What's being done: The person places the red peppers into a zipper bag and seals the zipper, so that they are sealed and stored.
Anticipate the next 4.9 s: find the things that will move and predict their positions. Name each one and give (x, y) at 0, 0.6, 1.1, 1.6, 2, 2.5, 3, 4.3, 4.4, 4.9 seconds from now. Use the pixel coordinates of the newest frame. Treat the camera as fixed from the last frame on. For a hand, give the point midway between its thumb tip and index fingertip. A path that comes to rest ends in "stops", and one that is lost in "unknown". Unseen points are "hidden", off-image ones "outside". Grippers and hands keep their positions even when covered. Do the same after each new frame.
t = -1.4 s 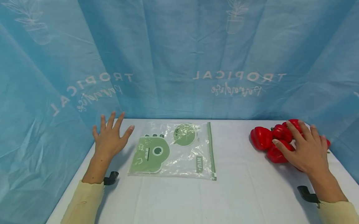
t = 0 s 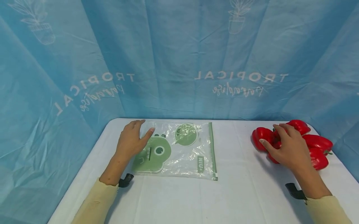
red bell pepper: (263, 139) (263, 139) (263, 139) (260, 138) (255, 137) (248, 139) (243, 139) (221, 141) stops
left hand: (145, 125) (168, 128) (189, 133) (206, 141) (207, 147) (204, 145) (202, 143) (204, 139) stops
right hand: (264, 138) (257, 135) (254, 136) (253, 137) (248, 136) (242, 138) (239, 139) (221, 139) (220, 140) (217, 142)

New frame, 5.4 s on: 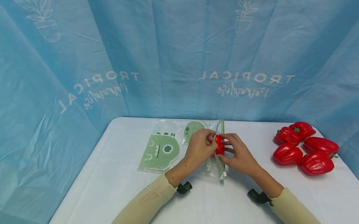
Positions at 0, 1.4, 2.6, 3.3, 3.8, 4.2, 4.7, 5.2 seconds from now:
red bell pepper: (288, 154) (288, 154) (288, 154) (287, 155) (285, 155) (282, 155) (274, 153) (256, 151)
right hand: (214, 147) (215, 143) (267, 159) (277, 161) (277, 160) (276, 160) (268, 158) (250, 154)

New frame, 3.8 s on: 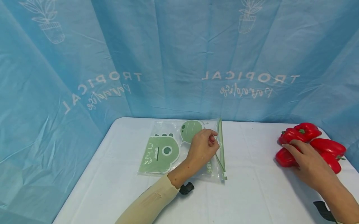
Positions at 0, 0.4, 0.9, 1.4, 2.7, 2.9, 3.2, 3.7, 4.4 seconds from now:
red bell pepper: hidden hidden hidden hidden hidden hidden (192, 142) (183, 139) (178, 139)
red bell pepper: (290, 157) (286, 157) (278, 154) (260, 152) (226, 141) (221, 141) (212, 143) (205, 142) (195, 142)
right hand: (282, 161) (280, 162) (272, 159) (254, 155) (219, 141) (216, 141) (213, 142) (209, 143) (208, 143)

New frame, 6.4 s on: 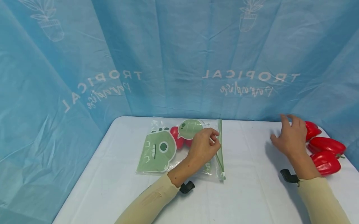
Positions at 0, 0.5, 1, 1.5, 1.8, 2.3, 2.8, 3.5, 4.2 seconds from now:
red bell pepper: (292, 138) (292, 138) (292, 138) (292, 138) (292, 138) (289, 137) (284, 133) (265, 134) (249, 135)
right hand: (273, 127) (280, 132) (281, 137) (280, 138) (281, 138) (280, 140) (275, 136) (259, 133) (247, 134)

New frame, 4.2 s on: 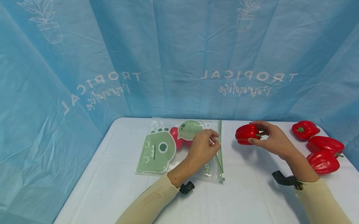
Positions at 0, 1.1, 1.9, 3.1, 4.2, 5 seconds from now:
red bell pepper: (178, 138) (178, 138) (173, 137) (167, 139) stops
red bell pepper: (195, 142) (195, 142) (189, 142) (177, 151) stops
red bell pepper: (247, 134) (226, 142) (215, 143) (194, 146) stops
right hand: (246, 133) (224, 140) (215, 140) (207, 142) (244, 153) (289, 161)

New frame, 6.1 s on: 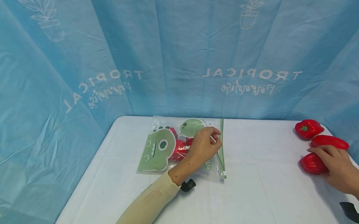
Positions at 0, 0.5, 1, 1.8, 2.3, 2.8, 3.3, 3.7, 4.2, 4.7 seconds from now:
red bell pepper: (169, 137) (169, 137) (169, 137) (169, 137) (169, 137) (169, 137) (167, 137) (163, 137) (157, 136) (157, 136)
red bell pepper: (179, 150) (179, 150) (179, 150) (179, 150) (179, 150) (179, 150) (174, 153) (170, 155) stops
red bell pepper: (196, 144) (196, 144) (196, 144) (196, 144) (196, 144) (196, 144) (186, 143) (181, 137) (178, 135) (178, 135)
red bell pepper: (317, 163) (306, 160) (289, 157) (255, 152) (233, 146) (220, 144) (203, 146) (191, 148) (187, 148) (187, 148)
right hand: (311, 167) (301, 164) (282, 161) (250, 153) (229, 147) (218, 144) (213, 144) (211, 143) (207, 141) (216, 144)

